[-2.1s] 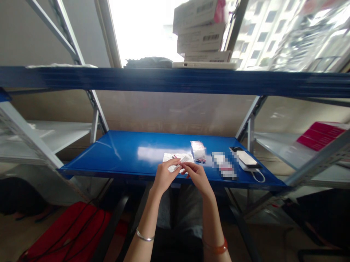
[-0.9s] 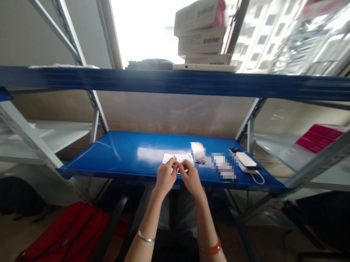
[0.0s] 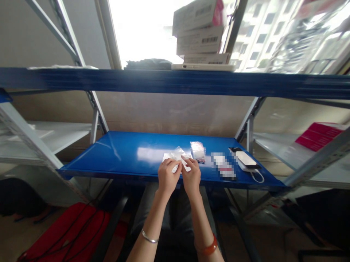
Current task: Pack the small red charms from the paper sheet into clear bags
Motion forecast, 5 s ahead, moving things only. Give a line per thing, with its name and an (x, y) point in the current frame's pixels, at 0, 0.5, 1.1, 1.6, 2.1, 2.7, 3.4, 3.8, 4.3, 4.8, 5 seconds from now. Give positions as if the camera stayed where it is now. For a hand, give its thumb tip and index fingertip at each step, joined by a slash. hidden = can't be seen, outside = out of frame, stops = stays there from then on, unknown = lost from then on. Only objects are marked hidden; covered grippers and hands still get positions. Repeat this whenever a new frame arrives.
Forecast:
clear plastic bag: (178, 155) (178, 167) (165, 151) (167, 151) stops
left hand: (180, 164)/(182, 163) (176, 179)/(182, 162) (170, 152)/(164, 143) (172, 155)/(171, 145) stops
right hand: (182, 163)/(182, 157) (175, 175)/(176, 164) (181, 158)/(179, 156) (174, 155)/(175, 155) (179, 149)/(179, 149) (179, 154)/(179, 155) (178, 152)/(178, 154) (176, 150)/(175, 150) (180, 155)/(180, 154) stops

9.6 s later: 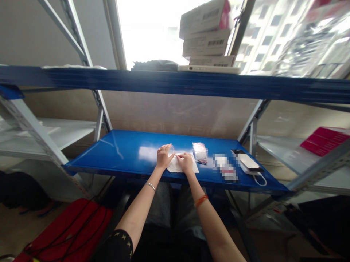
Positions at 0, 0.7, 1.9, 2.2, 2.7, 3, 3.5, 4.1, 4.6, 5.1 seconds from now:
clear plastic bag: (171, 151) (173, 153) (177, 148) (180, 159) (177, 168) (177, 168) (177, 172) (178, 155) (179, 159) (179, 160)
left hand: (174, 153)/(172, 145) (176, 155)/(174, 146) (171, 138)/(182, 140) (172, 146)/(179, 147) (176, 147)/(179, 151) (175, 146)/(178, 149) (177, 148)/(179, 150) (175, 147)/(179, 150) (177, 150)/(175, 150) (177, 150)/(175, 150)
right hand: (178, 156)/(177, 156) (178, 153)/(177, 151) (178, 154)/(177, 156) (187, 148)/(180, 153) (185, 148)/(180, 155) (188, 148)/(182, 153) (183, 184)/(179, 169) (180, 152)/(178, 152) (183, 151)/(183, 152) (183, 152)/(183, 153)

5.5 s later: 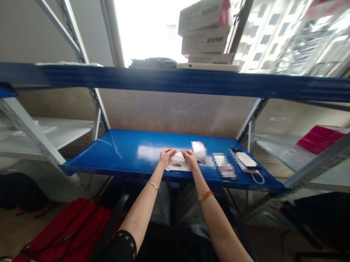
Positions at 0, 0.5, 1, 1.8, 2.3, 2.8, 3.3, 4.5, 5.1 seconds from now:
clear plastic bag: (178, 159) (178, 160) (178, 161) (177, 161) (178, 162) (179, 161) (178, 159) (200, 154) (200, 153)
left hand: (176, 150)/(174, 150) (177, 152)/(176, 152) (178, 153)/(177, 153) (178, 153)/(178, 153) (179, 154)/(180, 154) (179, 154)/(179, 154) (177, 150)/(177, 151) (183, 165)/(183, 162) (182, 165)/(182, 159)
right hand: (182, 151)/(181, 152) (180, 152)/(180, 153) (179, 153)/(178, 154) (178, 154)/(178, 154) (179, 153)/(180, 156) (178, 153)/(186, 159) (178, 153)/(182, 156) (203, 156)/(205, 149) (194, 157)/(210, 148)

